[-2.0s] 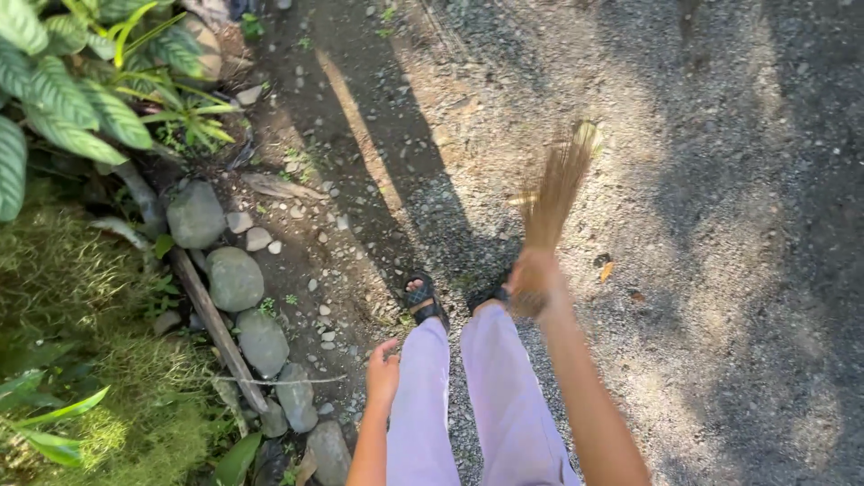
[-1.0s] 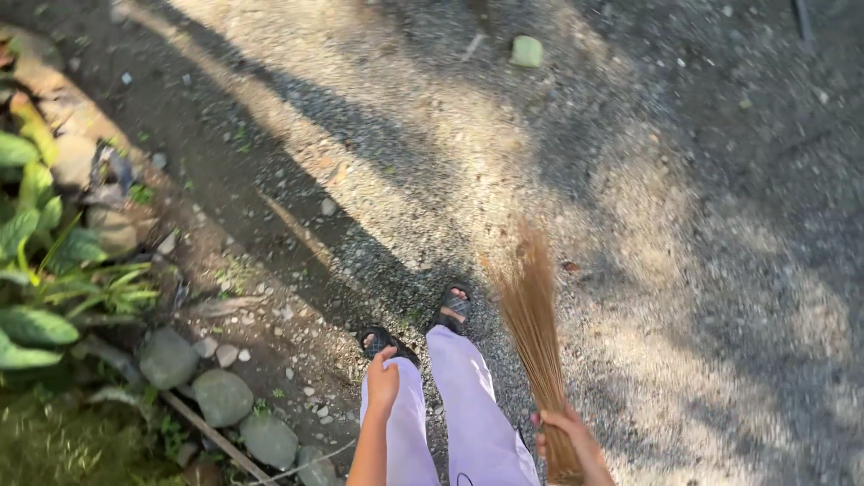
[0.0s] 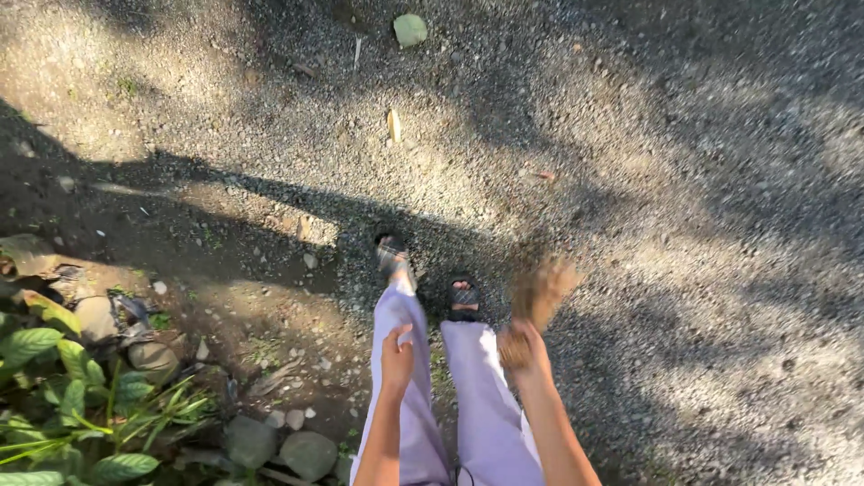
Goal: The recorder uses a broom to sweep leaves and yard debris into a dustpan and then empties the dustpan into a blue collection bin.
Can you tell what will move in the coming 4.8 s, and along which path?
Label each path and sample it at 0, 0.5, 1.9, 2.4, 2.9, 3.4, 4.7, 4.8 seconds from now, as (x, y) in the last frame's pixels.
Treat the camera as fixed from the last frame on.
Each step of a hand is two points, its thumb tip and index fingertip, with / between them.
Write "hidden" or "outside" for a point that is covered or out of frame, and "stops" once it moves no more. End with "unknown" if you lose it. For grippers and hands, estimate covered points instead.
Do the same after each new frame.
brown stick broom: (536, 308) (434, 236) (483, 124) (707, 57) outside outside outside outside
black long-handled dustpan: hidden outside outside outside outside outside (261, 9) (266, 31)
left hand: (405, 345)/(408, 328) (331, 287)/(339, 271) (350, 249)/(350, 234) (446, 195)/(451, 180) (446, 112)/(448, 99) (427, 22)/(428, 15) outside outside
right hand: (519, 321)/(517, 321) (440, 307)/(439, 289) (462, 163)/(456, 172) (644, 106)/(650, 109) (514, 63)/(512, 58) outside outside outside

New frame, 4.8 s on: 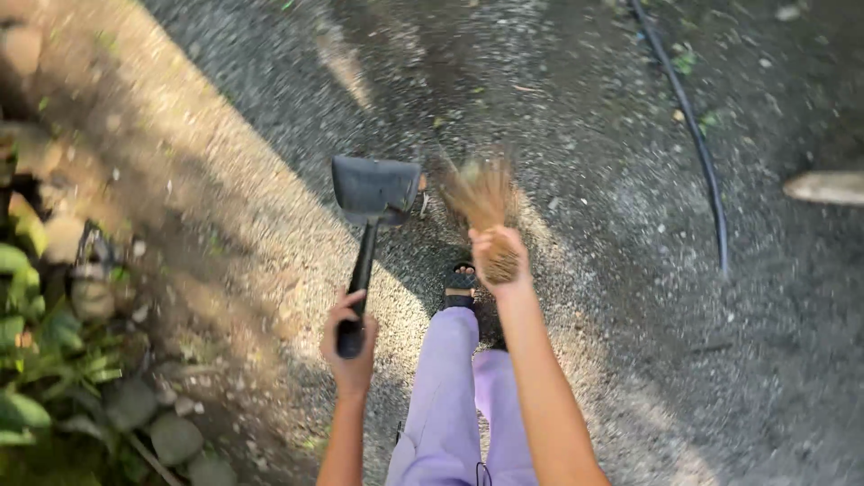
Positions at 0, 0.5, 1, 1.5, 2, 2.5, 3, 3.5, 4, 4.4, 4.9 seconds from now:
brown stick broom: (489, 219) (470, 306) (393, 219) (417, 265) (401, 76) (493, 184) (419, 47) outside (328, 65) outside outside
black long-handled dustpan: (371, 212) (352, 280) (386, 369) (388, 332) (358, 265) (331, 190) (322, 168) (321, 165) (322, 178) (326, 155) (400, 35)
left hand: (370, 317)/(356, 321) (362, 385)/(353, 393) (383, 457)/(369, 464) (404, 415)/(394, 418) (371, 358)/(359, 363) (312, 247)/(300, 242) (284, 187)/(269, 172) (284, 178)/(272, 165) (265, 215)/(260, 212) (289, 191)/(278, 182) (375, 44)/(367, 40)
right hand: (493, 231)/(473, 234) (519, 343)/(504, 343) (421, 220)/(428, 220) (458, 272)/(461, 259) (467, 155)/(465, 121) (496, 171)/(495, 170) (456, 144)/(456, 142) (406, 29)/(403, 39) (325, 54)/(327, 64) (364, 54)/(354, 67) (650, 5)/(650, 16)

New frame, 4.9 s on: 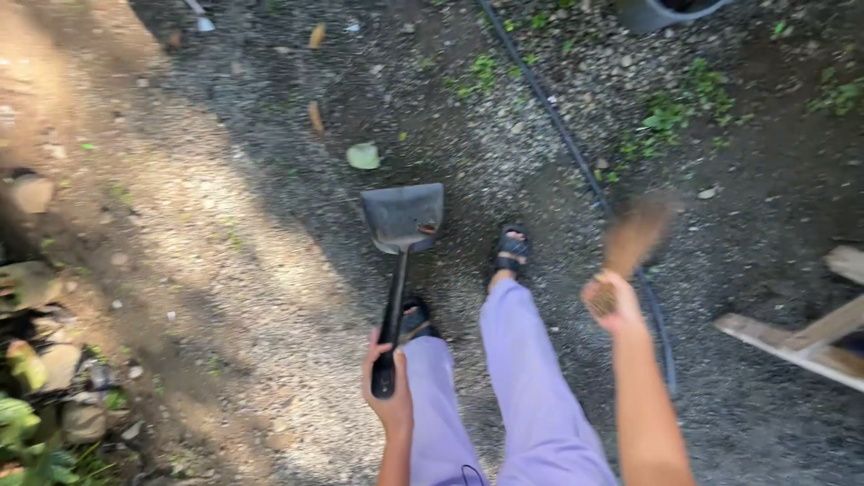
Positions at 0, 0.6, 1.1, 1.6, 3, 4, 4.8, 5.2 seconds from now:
brown stick broom: (625, 252) (669, 179) (569, 114) (510, 190) (286, 351) (270, 56) outside outside
black long-handled dustpan: (402, 240) (484, 190) (461, 167) (345, 239) (314, 348) (268, 246) (174, 128) (152, 142)
left hand: (398, 349)/(392, 344) (476, 277)/(466, 272) (452, 268)/(443, 264) (391, 340)/(376, 340) (364, 413)/(352, 427) (331, 305)/(320, 322) (227, 207)/(213, 226) (217, 202)/(200, 219)
right hand: (600, 272)/(601, 274) (662, 251)/(672, 228) (613, 195)/(599, 193) (510, 181)/(511, 188) (333, 355)/(340, 352) (313, 27)/(326, 35) outside (233, 19)/(246, 38)

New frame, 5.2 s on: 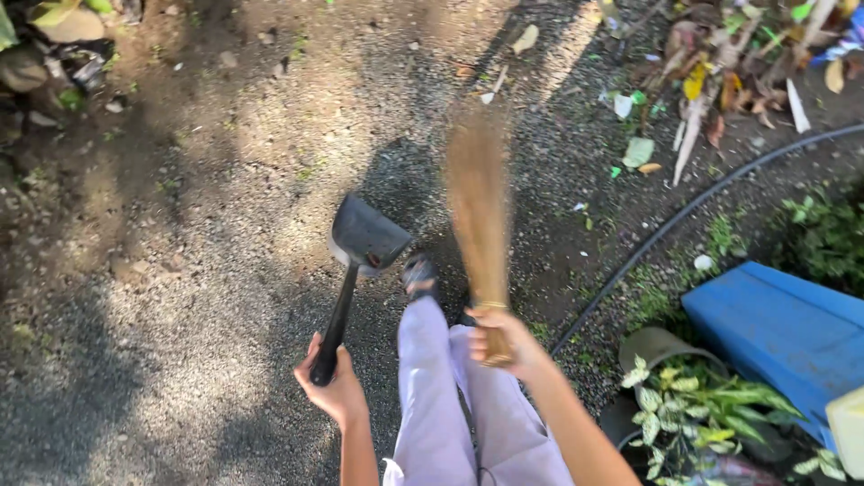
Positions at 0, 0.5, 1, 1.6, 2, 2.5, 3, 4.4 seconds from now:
brown stick broom: (482, 236) (474, 122) (359, 67) (483, 36) outside (579, 18) (784, 23) (838, 318)
black long-handled dustpan: (362, 252) (344, 199) (345, 144) (366, 121) (422, 54) outside outside (768, 153)
left hand: (339, 347)/(320, 349) (313, 278)/(293, 275) (324, 202)/(303, 192) (362, 162)/(351, 146) (401, 104)/(387, 89) outside outside (843, 146)/(852, 109)
right hand: (480, 319)/(472, 315) (510, 178)/(504, 183) (375, 129)/(379, 134) (470, 115)/(469, 123) (596, 34)/(591, 52) (604, 83)/(595, 98) (752, 119)/(729, 133) (820, 314)/(798, 293)

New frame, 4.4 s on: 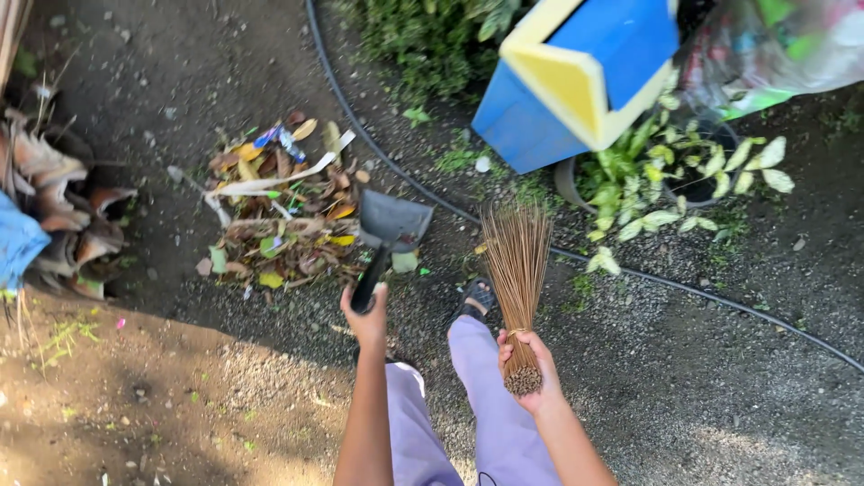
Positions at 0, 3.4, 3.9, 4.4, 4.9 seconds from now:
brown stick broom: (518, 290) hidden hidden (541, 318) (593, 321)
blue plastic bin: (529, 119) (514, 59) (514, 86) stops
left hand: (383, 286)/(356, 281) (504, 93)/(498, 89) (496, 120)/(481, 120) (476, 249)/(452, 246) (343, 282)/(341, 291)

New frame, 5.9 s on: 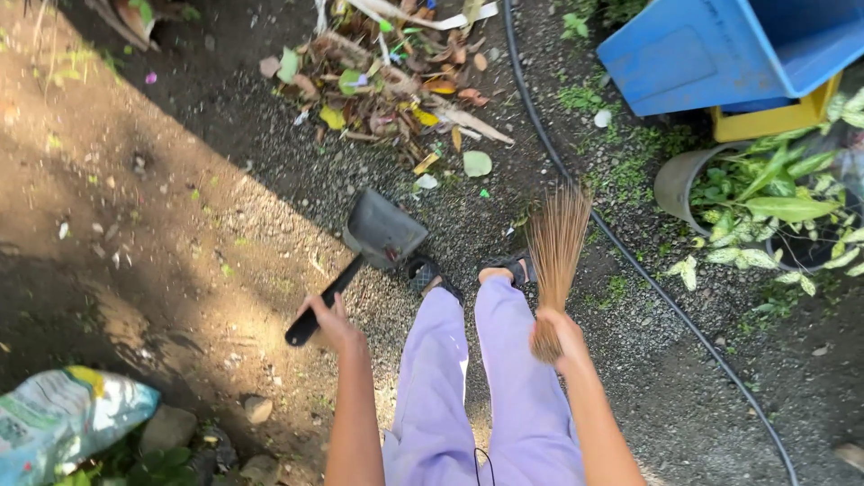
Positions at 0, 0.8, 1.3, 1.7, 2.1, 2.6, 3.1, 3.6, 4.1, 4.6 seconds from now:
brown stick broom: (555, 270) (480, 208) (440, 251) (388, 275) (382, 182) (358, 212) (359, 248) (359, 268) (442, 321) (665, 288)
black long-handled dustpan: (375, 240) (357, 218) (355, 215) (338, 221) (335, 220) (328, 223) (321, 226) (321, 229) (358, 235) (551, 104)
left hand: (312, 293)/(312, 301) (311, 252)/(307, 254) (309, 259)/(299, 263) (295, 266)/(289, 269) (285, 266)/(277, 273) (283, 266)/(278, 273) (282, 268)/(278, 274) (293, 275)/(287, 272) (292, 288)/(299, 292) (569, 70)/(550, 60)
right hand: (541, 310)/(542, 314) (466, 275)/(484, 260) (462, 338)/(474, 290) (418, 343)/(420, 293) (410, 257)/(414, 215) (403, 285)/(399, 242) (407, 315)/(407, 264) (393, 336)/(396, 305) (509, 430)/(507, 350) outside/(740, 413)

